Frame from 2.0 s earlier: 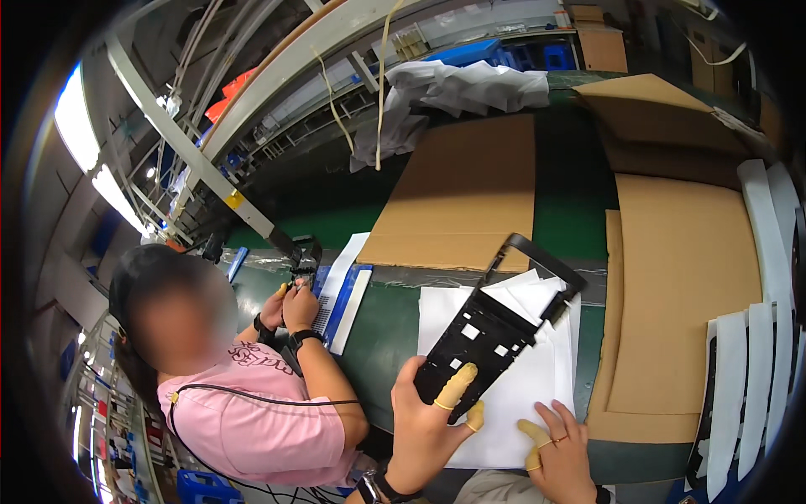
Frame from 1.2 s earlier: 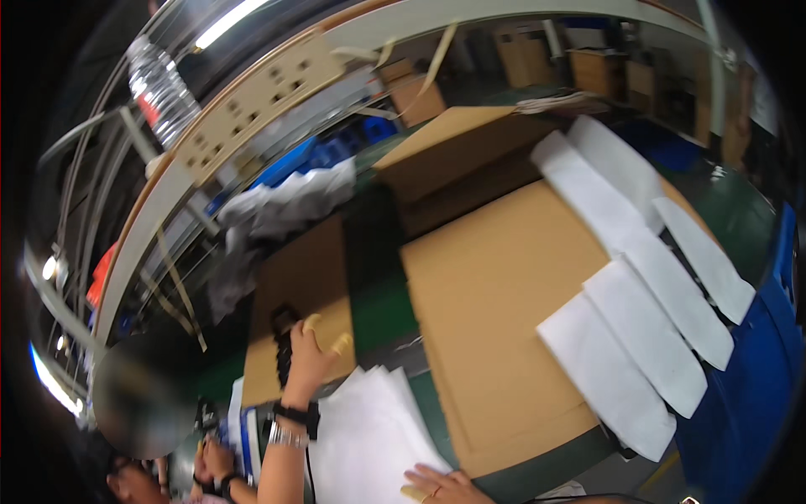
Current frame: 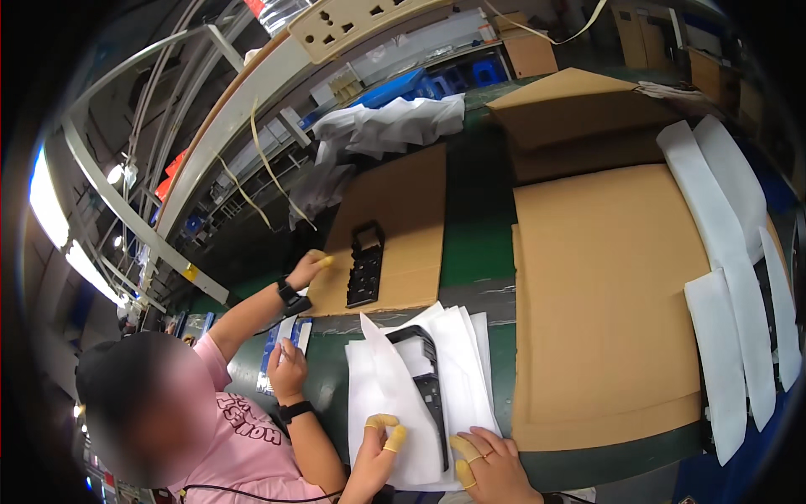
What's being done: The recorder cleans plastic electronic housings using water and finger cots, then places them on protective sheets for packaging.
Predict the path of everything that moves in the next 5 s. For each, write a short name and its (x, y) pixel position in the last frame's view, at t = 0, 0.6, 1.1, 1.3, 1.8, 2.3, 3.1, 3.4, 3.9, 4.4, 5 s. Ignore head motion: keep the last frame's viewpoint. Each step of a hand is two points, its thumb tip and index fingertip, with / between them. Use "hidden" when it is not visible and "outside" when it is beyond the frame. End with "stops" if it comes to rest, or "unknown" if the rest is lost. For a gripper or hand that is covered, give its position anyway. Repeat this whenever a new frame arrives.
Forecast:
black plastic housing: (428, 391) (415, 399) (392, 393) (375, 413) (383, 431) (352, 408) (348, 397) (391, 383) (342, 288) (354, 264) (354, 264)
white protective sheet: (397, 391) (379, 412) stops
white protective sheet: (715, 359) (715, 359) (715, 359) (715, 359) (715, 359) (715, 359) (715, 359) (715, 359) (715, 359) (715, 359) (666, 383)
left hand: (399, 435)/(390, 419) (454, 456)/(421, 433) (409, 448)/(397, 424) (344, 459)/(396, 420) (400, 497)/(437, 455) (315, 426)/(382, 387) (320, 408)/(364, 372) (410, 437)/(379, 408) (354, 327)/(344, 317) (597, 326)/(611, 287) (604, 396)/(624, 355)

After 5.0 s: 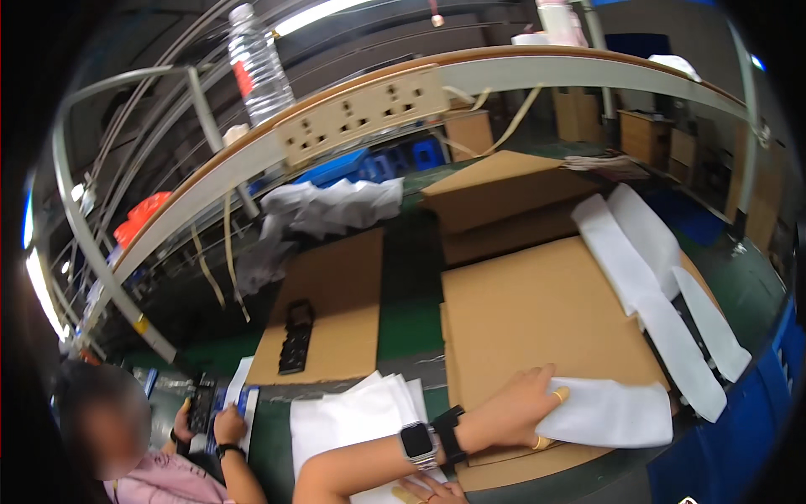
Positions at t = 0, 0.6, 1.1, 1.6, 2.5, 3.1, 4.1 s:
black plastic housing: hidden (379, 461) (374, 455) (327, 468) (267, 444) (294, 432) (278, 460)
white protective sheet: (598, 412) (329, 458) (376, 454) stops
left hand: (540, 433)/(552, 397) outside/(333, 489) outside/(358, 475) outside outside/(297, 459) (341, 490)/(282, 468) (241, 482)/(288, 446)

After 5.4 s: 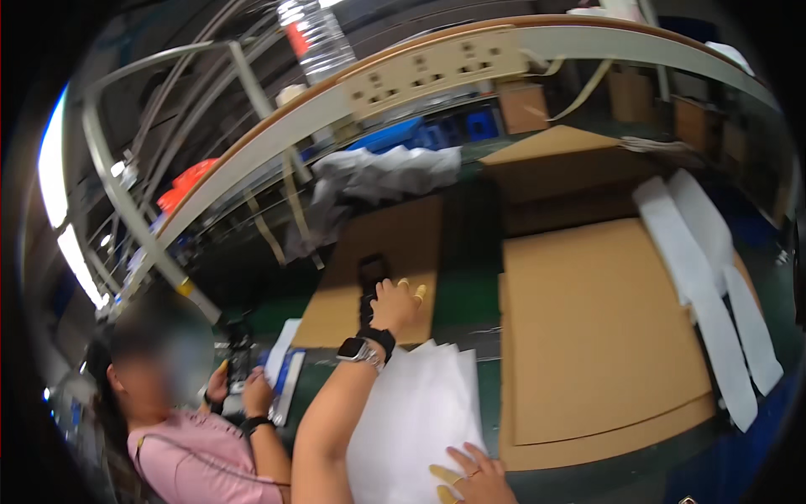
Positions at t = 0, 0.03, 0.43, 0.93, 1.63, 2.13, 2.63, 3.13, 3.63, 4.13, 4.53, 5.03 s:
black plastic housing: hidden hidden hidden hidden (408, 418) (429, 430) (407, 414) (377, 432) (386, 430) (370, 438) (374, 436) (370, 431)
white protective sheet: (722, 357) (722, 357) (731, 357) (695, 399) (389, 418) (375, 403) stops
left hand: (422, 290)/(403, 281) (443, 292)/(427, 282) (672, 346)/(689, 309) (642, 415)/(658, 378) (414, 468)/(398, 463) outside (401, 474)/(376, 438) (312, 502)/(390, 474) (323, 501)/(399, 475) (317, 462)/(375, 427) stops
right hand: (445, 491)/(437, 470) (443, 492)/(437, 471) (434, 493)/(436, 471) (428, 493)/(431, 470) (437, 491)/(448, 452) (445, 492)/(454, 451) (452, 488)/(448, 458) (462, 488)/(446, 468) stops

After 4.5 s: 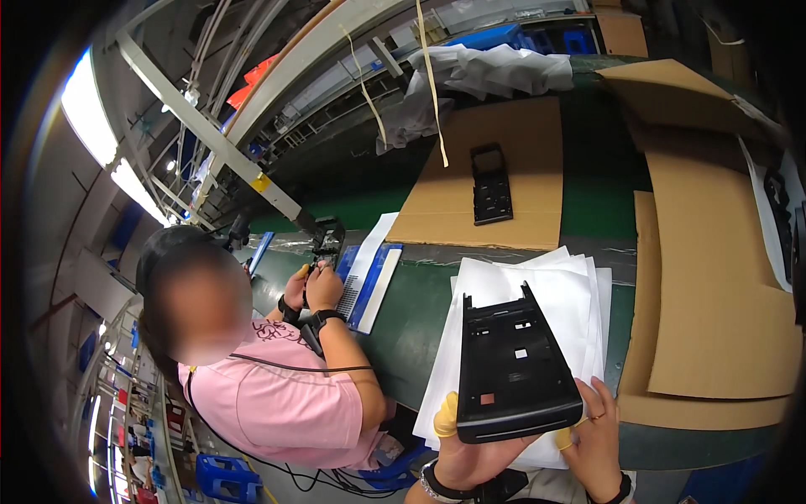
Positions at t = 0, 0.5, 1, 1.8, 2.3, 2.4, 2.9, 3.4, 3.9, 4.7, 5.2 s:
black plastic housing: (514, 363) (509, 356) (472, 287) (509, 177) stops
black plastic housing: (783, 220) (783, 220) (783, 220) (783, 220) (744, 260) (732, 270) (635, 327) (516, 362) (516, 362) (514, 358) (503, 359)
white protective sheet: (764, 217) (764, 217) (764, 217) (764, 217) (778, 208) (780, 215) (605, 271) (447, 358) stops
left hand: (440, 393)/(511, 351) (432, 392)/(509, 356) (525, 375)/(469, 302) (560, 199)/(537, 178) (777, 293)/(784, 252) (773, 293)/(776, 267) (559, 402)/(585, 389) (494, 501)/(517, 439) outside (548, 428)/(512, 384) (424, 448)/(488, 395)
right hand: (561, 434)/(558, 406) (560, 433)/(555, 406) (560, 433)/(553, 406) (550, 429)/(545, 404) (544, 412)/(544, 390) (547, 412)/(547, 389) (546, 431)/(546, 410) (555, 428)/(565, 393) (559, 423)/(572, 385) (556, 424)/(557, 403) (554, 432)/(558, 411)

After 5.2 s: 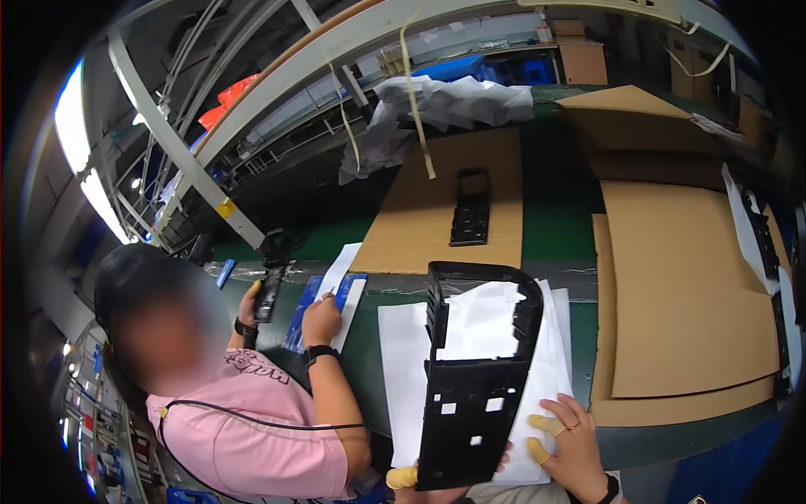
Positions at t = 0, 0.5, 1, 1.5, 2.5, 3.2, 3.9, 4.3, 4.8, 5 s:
black plastic housing: (476, 378) (474, 378) (449, 357) (463, 361) (475, 364) (493, 289) (424, 199) (416, 227) stops
black plastic housing: (762, 237) (762, 237) (762, 237) (762, 237) (762, 237) (762, 237) (762, 237) (762, 237) (761, 256) (734, 288)
white protective sheet: (743, 229) (743, 229) (743, 229) (743, 229) (743, 229) (743, 229) (743, 229) (743, 229) (750, 222) (724, 255)
left hand: (406, 471)/(463, 416) (398, 462)/(480, 422) (377, 389)/(456, 343) (390, 396)/(479, 345) (404, 418)/(503, 356) (463, 332)/(454, 300) (463, 207)/(445, 202) (721, 279)/(722, 249) (741, 291)/(741, 281) (695, 323)/(703, 314)
right hand: (531, 446)/(533, 426) (536, 447)/(546, 432) (539, 441)/(547, 428) (540, 440)/(547, 429) (539, 444)/(545, 409) (544, 445)/(535, 414) (517, 445)/(511, 419) (502, 440)/(499, 420) (516, 443)/(512, 426) (514, 448)/(513, 427)

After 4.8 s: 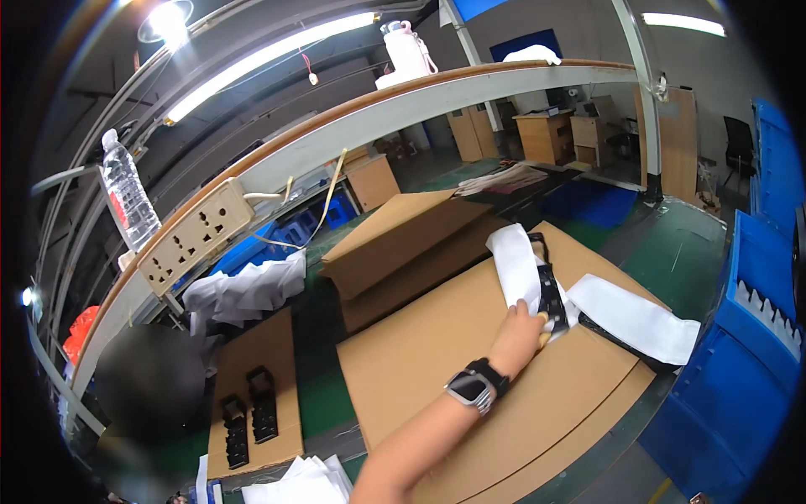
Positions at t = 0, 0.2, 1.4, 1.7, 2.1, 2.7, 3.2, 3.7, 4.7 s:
black plastic housing: (549, 287) (511, 358) outside outside outside outside outside outside outside
white protective sheet: (516, 271) (481, 341) outside stops
left hand: (541, 337)/(538, 327) (481, 416)/(486, 404) outside outside outside outside outside outside outside

